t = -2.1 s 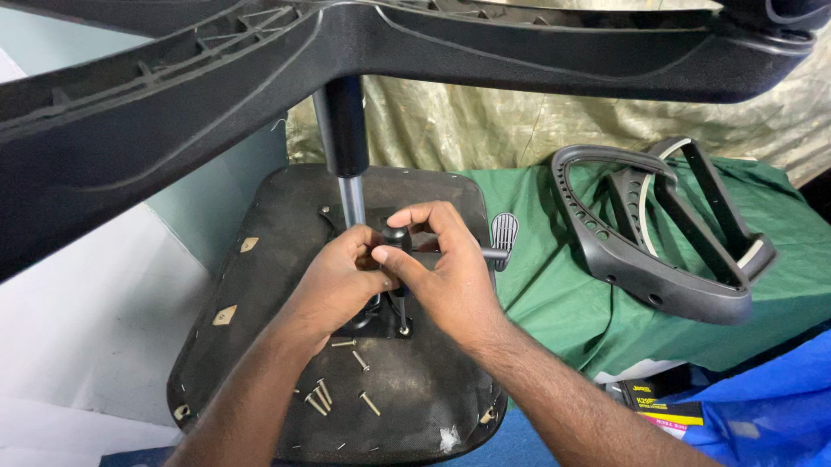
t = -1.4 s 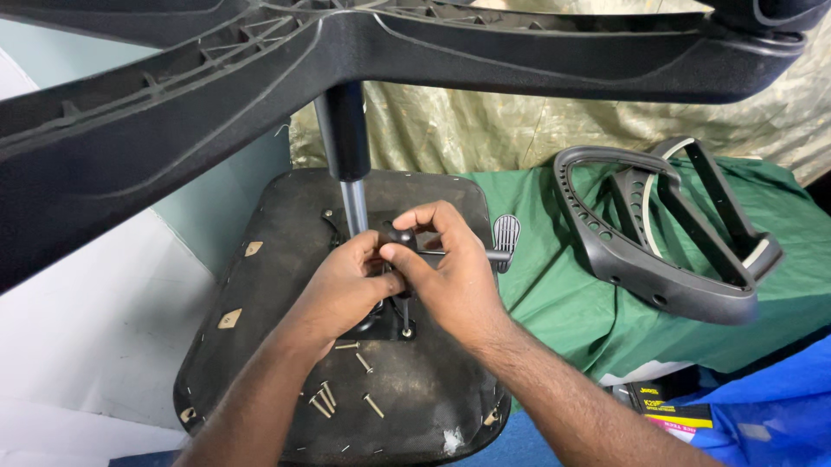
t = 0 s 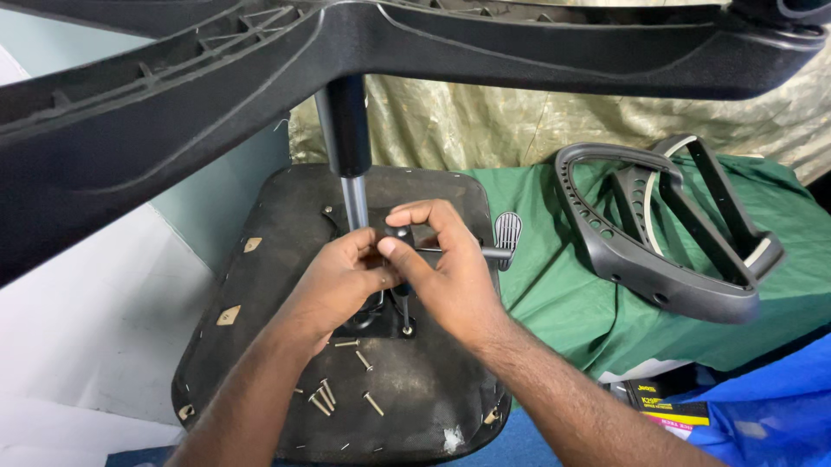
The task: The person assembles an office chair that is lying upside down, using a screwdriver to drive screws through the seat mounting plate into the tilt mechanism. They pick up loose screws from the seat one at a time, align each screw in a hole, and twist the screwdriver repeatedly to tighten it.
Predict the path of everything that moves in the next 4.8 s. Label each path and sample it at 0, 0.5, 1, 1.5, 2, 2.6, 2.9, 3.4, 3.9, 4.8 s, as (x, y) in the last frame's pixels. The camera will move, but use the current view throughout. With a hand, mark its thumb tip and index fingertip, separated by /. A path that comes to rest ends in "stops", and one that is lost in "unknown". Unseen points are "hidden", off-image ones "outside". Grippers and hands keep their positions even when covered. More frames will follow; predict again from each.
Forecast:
right hand: (388, 247)/(397, 222) (390, 249)/(392, 227) (391, 249)/(397, 225) (382, 256)/(404, 230) (393, 248)/(393, 224) (398, 240)/(392, 221) (387, 249)/(401, 222) (405, 242)/(397, 215) (389, 250)/(400, 227) (397, 243)/(393, 221)

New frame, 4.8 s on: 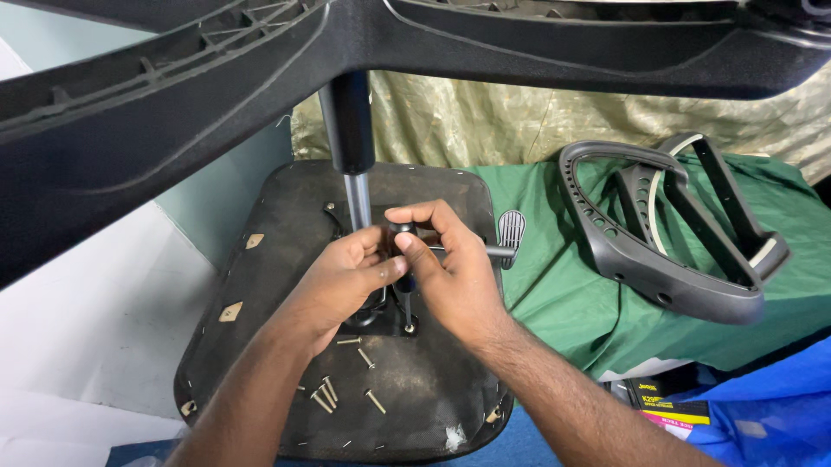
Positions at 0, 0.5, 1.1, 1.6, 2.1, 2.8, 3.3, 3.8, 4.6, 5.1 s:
left hand: (407, 262)/(418, 238) (408, 275)/(410, 246) (412, 276)/(407, 255) (410, 259)/(414, 244) (409, 261)/(418, 237) (409, 260)/(419, 243) (414, 262)/(418, 237) (410, 277)/(410, 254) stops
right hand: (401, 240)/(396, 218) (393, 247)/(407, 225) (386, 255)/(407, 226) (402, 246)/(408, 221) (407, 238)/(407, 215) (406, 235)/(400, 216) (402, 237)/(412, 221) (392, 247)/(411, 226) (402, 243)/(415, 225) (397, 249)/(410, 224)

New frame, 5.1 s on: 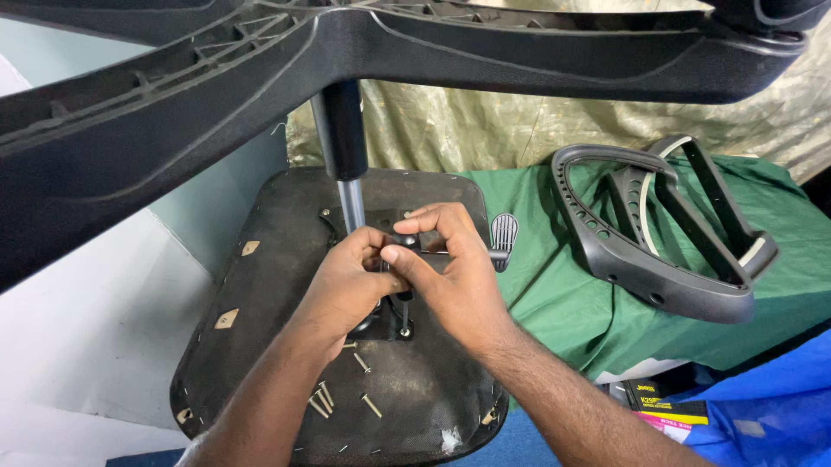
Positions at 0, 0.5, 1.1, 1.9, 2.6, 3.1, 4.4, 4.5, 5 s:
left hand: (407, 278)/(404, 256) (408, 264)/(419, 245) (411, 267)/(421, 246) (409, 265)/(417, 244) (407, 263)/(420, 246) (411, 270)/(415, 245) (412, 273)/(414, 247) (414, 266)/(423, 247) (415, 276)/(415, 253)
right hand: (392, 255)/(405, 230) (413, 239)/(406, 219) (405, 247)/(404, 228) (410, 244)/(407, 220) (408, 244)/(402, 221) (406, 244)/(411, 224) (401, 244)/(409, 223) (407, 243)/(406, 222) (398, 247)/(413, 229)

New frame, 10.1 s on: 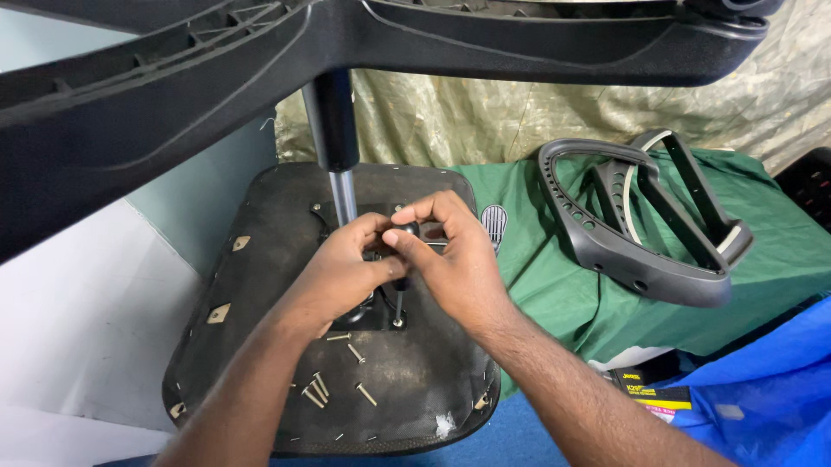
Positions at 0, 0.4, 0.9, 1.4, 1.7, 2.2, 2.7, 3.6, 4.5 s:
left hand: (410, 263)/(410, 230) (408, 263)/(401, 240) (406, 261)/(397, 237) (409, 259)/(409, 239) (413, 255)/(422, 232) (420, 253)/(427, 232) (418, 256)/(417, 234) (420, 260)/(408, 237) (414, 248)/(406, 234)
right hand: (394, 237)/(404, 220) (388, 241)/(400, 221) (392, 240)/(402, 224) (398, 238)/(402, 224) (403, 234)/(404, 220) (411, 233)/(417, 218) (406, 232)/(414, 221) stops

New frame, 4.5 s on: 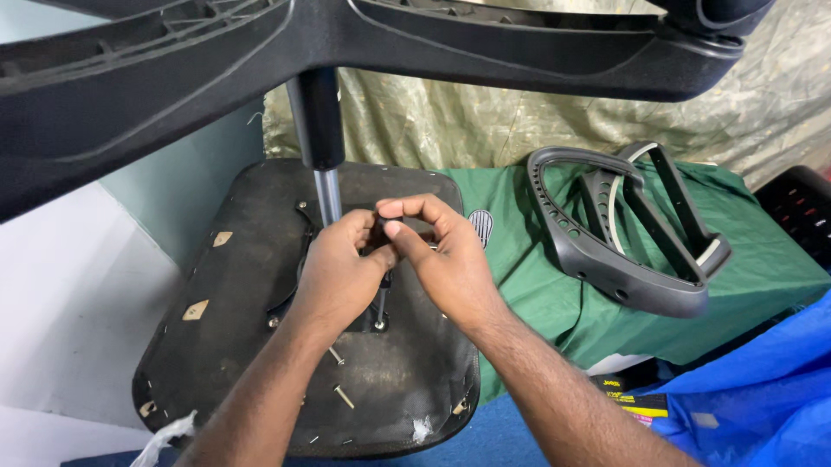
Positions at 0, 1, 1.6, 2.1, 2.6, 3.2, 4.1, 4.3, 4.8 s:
left hand: (399, 246)/(393, 232) (387, 251)/(393, 230) (383, 252)/(389, 235) (383, 254)/(391, 234) (391, 252)/(399, 238) (382, 247)/(378, 232) (384, 250)/(388, 231) stops
right hand: (389, 228)/(386, 214) (381, 227)/(378, 213) (378, 235)/(381, 218) (382, 232)/(386, 215) (390, 230)/(386, 214) (369, 230)/(373, 217) (374, 227)/(374, 213) (374, 226)/(376, 212) (380, 225)/(383, 214)

